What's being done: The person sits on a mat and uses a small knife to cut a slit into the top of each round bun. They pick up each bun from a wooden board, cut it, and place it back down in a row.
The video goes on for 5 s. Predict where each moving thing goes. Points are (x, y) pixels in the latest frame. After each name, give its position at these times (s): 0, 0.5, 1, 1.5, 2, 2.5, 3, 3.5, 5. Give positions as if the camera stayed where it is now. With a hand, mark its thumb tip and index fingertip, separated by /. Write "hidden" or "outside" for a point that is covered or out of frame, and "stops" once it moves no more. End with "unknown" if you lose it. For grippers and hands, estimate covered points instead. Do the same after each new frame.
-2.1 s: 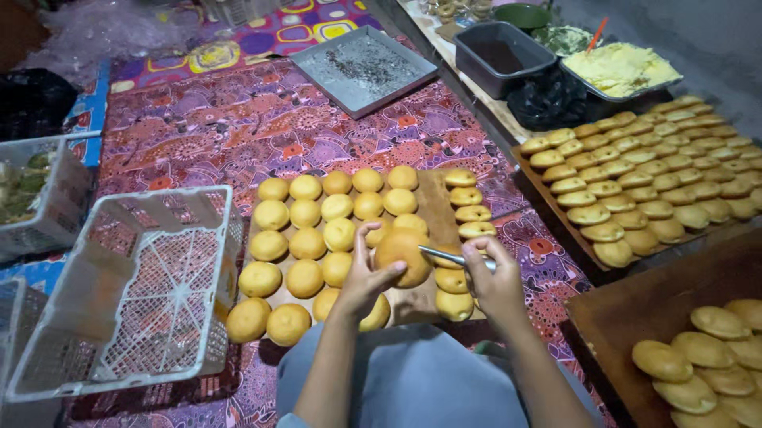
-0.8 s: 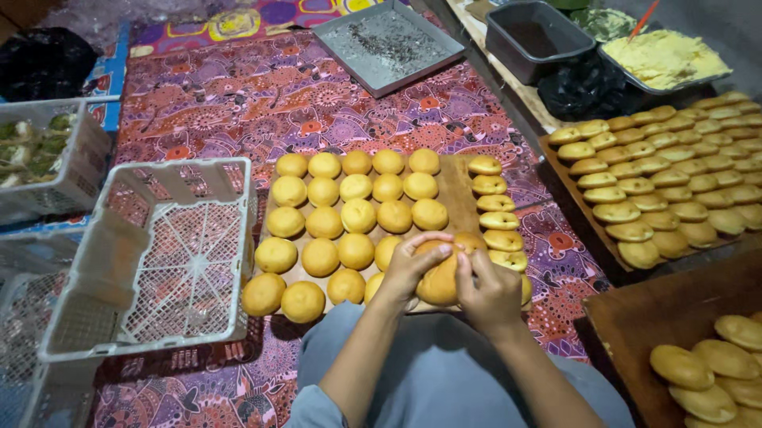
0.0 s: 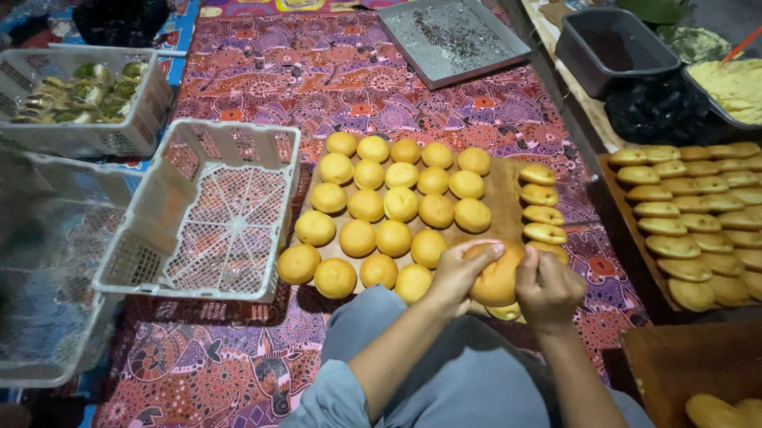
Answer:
small metal knife: (528, 282) (525, 279) hidden hidden hidden hidden (610, 261) (616, 253) (600, 280)
round golden-brown bun: (494, 275) (488, 282) (490, 284) (492, 286) (507, 283) (547, 283) (547, 221) (539, 223) (546, 252)
left hand: (499, 250)/(503, 244) (491, 247)/(498, 246) (492, 248)/(501, 247) (494, 248)/(504, 247) (489, 253)/(497, 251) (503, 258)/(508, 252) (502, 246)/(513, 212) (494, 240)/(512, 226) (456, 291)/(461, 281)
right hand: (529, 249)/(529, 262) (511, 254)/(512, 262) (511, 255)/(511, 271) (514, 254)/(516, 264) (524, 254)/(525, 265) (532, 254)/(533, 268) (642, 253)/(634, 258) (648, 244)/(639, 253) (632, 268)/(616, 277)

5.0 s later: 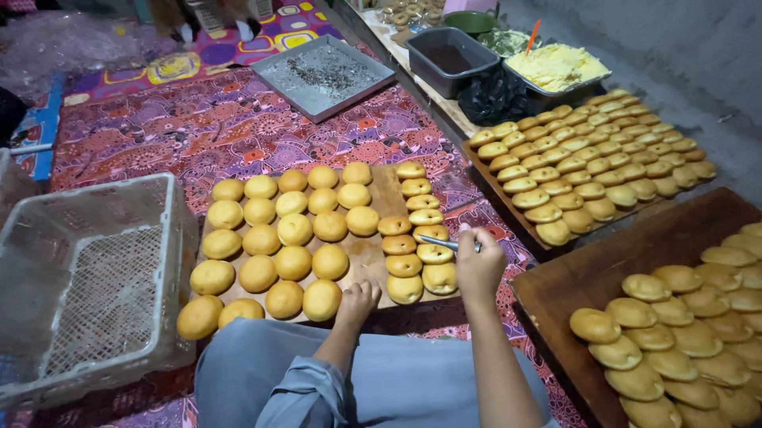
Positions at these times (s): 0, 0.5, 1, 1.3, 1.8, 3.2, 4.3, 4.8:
small metal knife: (448, 244) (459, 233) (517, 228) (496, 244) (442, 240) (431, 235) hidden (459, 226)
round golden-brown bun: (394, 225) (394, 225) (394, 225) (394, 225) (412, 224) (407, 193) (402, 196) (400, 213)
left hand: (369, 291)/(371, 281) (375, 308)/(376, 298) (375, 243)/(353, 239) (376, 243)/(352, 223) (407, 265)/(406, 233) (405, 222)/(406, 204) (410, 220)/(408, 212) (400, 255)/(406, 224)
right hand: (464, 227)/(460, 238) (478, 217)/(474, 230) (528, 232)/(524, 238) (509, 235)/(504, 242) (442, 242)/(448, 236) (433, 239)/(436, 232) (413, 242)/(415, 233) (462, 225)/(466, 223)

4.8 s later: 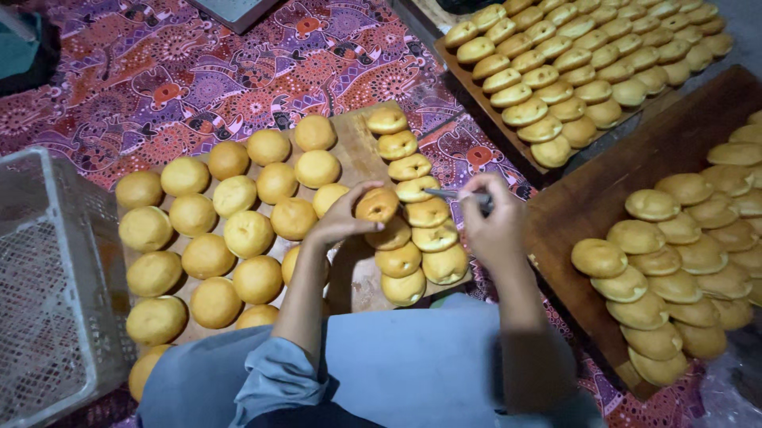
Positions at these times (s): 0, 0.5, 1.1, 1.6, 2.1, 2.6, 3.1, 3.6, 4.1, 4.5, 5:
small metal knife: (456, 195) (460, 194) (450, 202) (422, 207) (402, 213) (381, 243) (380, 245) (388, 252) (388, 263) (403, 263) (403, 258)
round yellow bun: (332, 201) (332, 201) (338, 204) (296, 206) (279, 235) (292, 259) (289, 270) (291, 284) (317, 300) (333, 301) (344, 314)
left hand: (382, 229)/(384, 184) (386, 221)/(382, 190) (345, 198)/(307, 187) (315, 197)/(290, 171) (270, 205)/(267, 188) (279, 219)/(277, 204) (303, 223)/(295, 199) (328, 232)/(323, 206) (352, 230)/(348, 209) (364, 236)/(364, 215) (365, 235)/(368, 220)
right hand: (460, 194)/(465, 191) (469, 188)/(472, 188) (461, 184)/(466, 191) (422, 203)/(440, 200) (415, 214)/(417, 214) (410, 223)/(401, 237) (395, 233)/(399, 245) (392, 234)/(397, 241) (376, 241)/(387, 255) (386, 238)/(396, 253) (399, 231)/(406, 244)

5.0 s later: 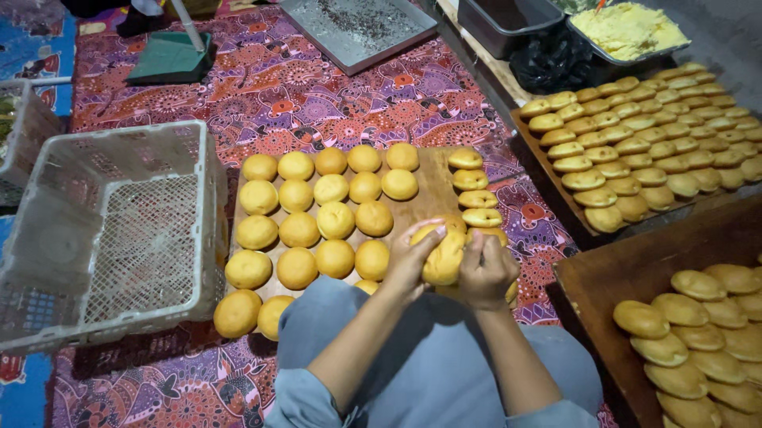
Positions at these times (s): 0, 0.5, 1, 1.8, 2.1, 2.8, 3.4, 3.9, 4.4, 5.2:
small metal knife: (469, 256) (469, 253) (468, 250) (474, 258) (470, 263) (555, 237) (556, 231) (542, 214) (450, 251) (449, 235)
round yellow bun: (442, 256) (439, 259) (426, 248) (433, 258) (438, 263) (443, 205) stops
round yellow bun: (399, 184) (399, 184) (399, 184) (399, 184) (399, 184) (399, 184) (399, 184) (403, 181) (423, 193) (403, 211)
left hand: (442, 230)/(444, 222) (443, 234)/(443, 227) (425, 223)/(423, 216) (438, 233)/(442, 225) (434, 235)/(442, 226) (436, 231)/(440, 198) (429, 213)/(432, 198) (400, 185)/(380, 167) (414, 190)/(411, 178) (383, 198)/(383, 200)
right hand: (473, 231)/(473, 246) (465, 235)/(465, 243) (466, 240)/(477, 244) (459, 236)/(460, 248) (459, 237)/(464, 255) (593, 224)/(574, 238) (589, 217)/(574, 233) (549, 219)/(548, 225) (458, 248)/(455, 252) (458, 235)/(462, 236)

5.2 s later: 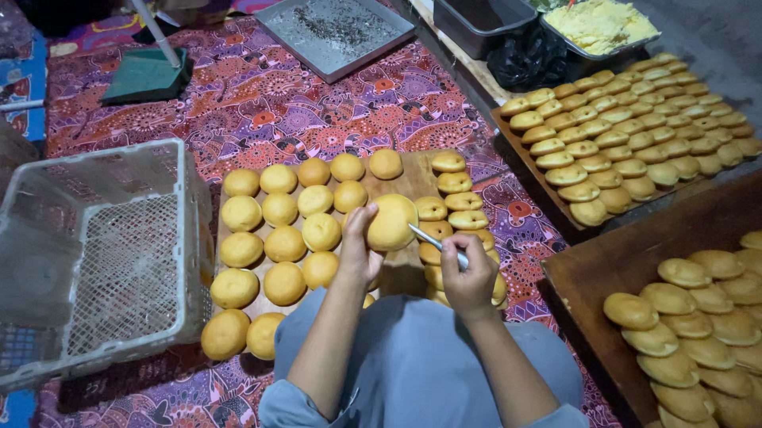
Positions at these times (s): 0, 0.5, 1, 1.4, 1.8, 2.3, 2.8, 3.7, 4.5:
small metal knife: (437, 244) (438, 251) (453, 262) (454, 253) (457, 265) (463, 253) (463, 251) (500, 239) (485, 230)
round yellow bun: (389, 222) (395, 234) (417, 255) (423, 249) (421, 261) (424, 262) (427, 257) (418, 208) (421, 190)
left hand: (370, 209)/(370, 210) (393, 214)/(394, 201) (423, 230)/(425, 221) (419, 227)/(422, 218) (425, 231)/(432, 227) (418, 230)/(425, 227) (418, 231)/(426, 225) (417, 222)/(421, 196) (383, 162)/(363, 149)
right hand: (446, 243)/(450, 243) (447, 246)/(454, 253) (446, 239)/(446, 253) (465, 240)/(464, 248) (447, 241)/(448, 253) (439, 236)/(436, 249) (452, 229)/(445, 243) (517, 222)/(515, 227) (498, 212)/(494, 225)

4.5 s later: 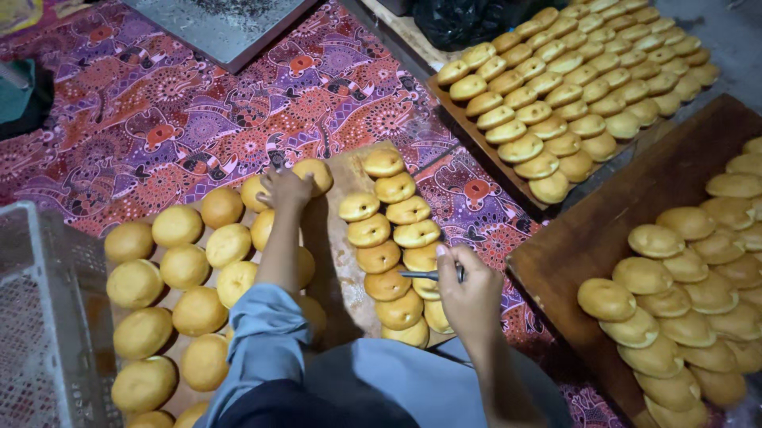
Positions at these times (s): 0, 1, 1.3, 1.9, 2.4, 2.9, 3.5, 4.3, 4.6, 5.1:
small metal knife: (430, 275) (389, 305) (378, 320) (380, 345) (379, 349) (386, 340) (395, 326) (472, 291) (492, 291) (476, 287)
round golden bun: (311, 177) (283, 334) (286, 365) (308, 416) (308, 423) outside (323, 427) (359, 318) (346, 178) (361, 183)
left hand: (310, 173)/(282, 163) (265, 293)/(274, 257) (279, 299)/(288, 274) (348, 313)/(353, 290) (337, 303)/(351, 286) (352, 305)/(361, 294) (341, 292)/(357, 285) (368, 296)/(369, 239) (340, 191)/(344, 160) (330, 188)/(335, 165)
right hand: (441, 251)/(441, 264) (399, 303)/(399, 300) (387, 323)/(392, 314) (363, 329)/(376, 336) (382, 333)/(388, 339) (360, 323)/(363, 330) (362, 313)/(363, 324) (493, 269)/(485, 273) (515, 265)/(504, 277) (496, 261)/(490, 280)

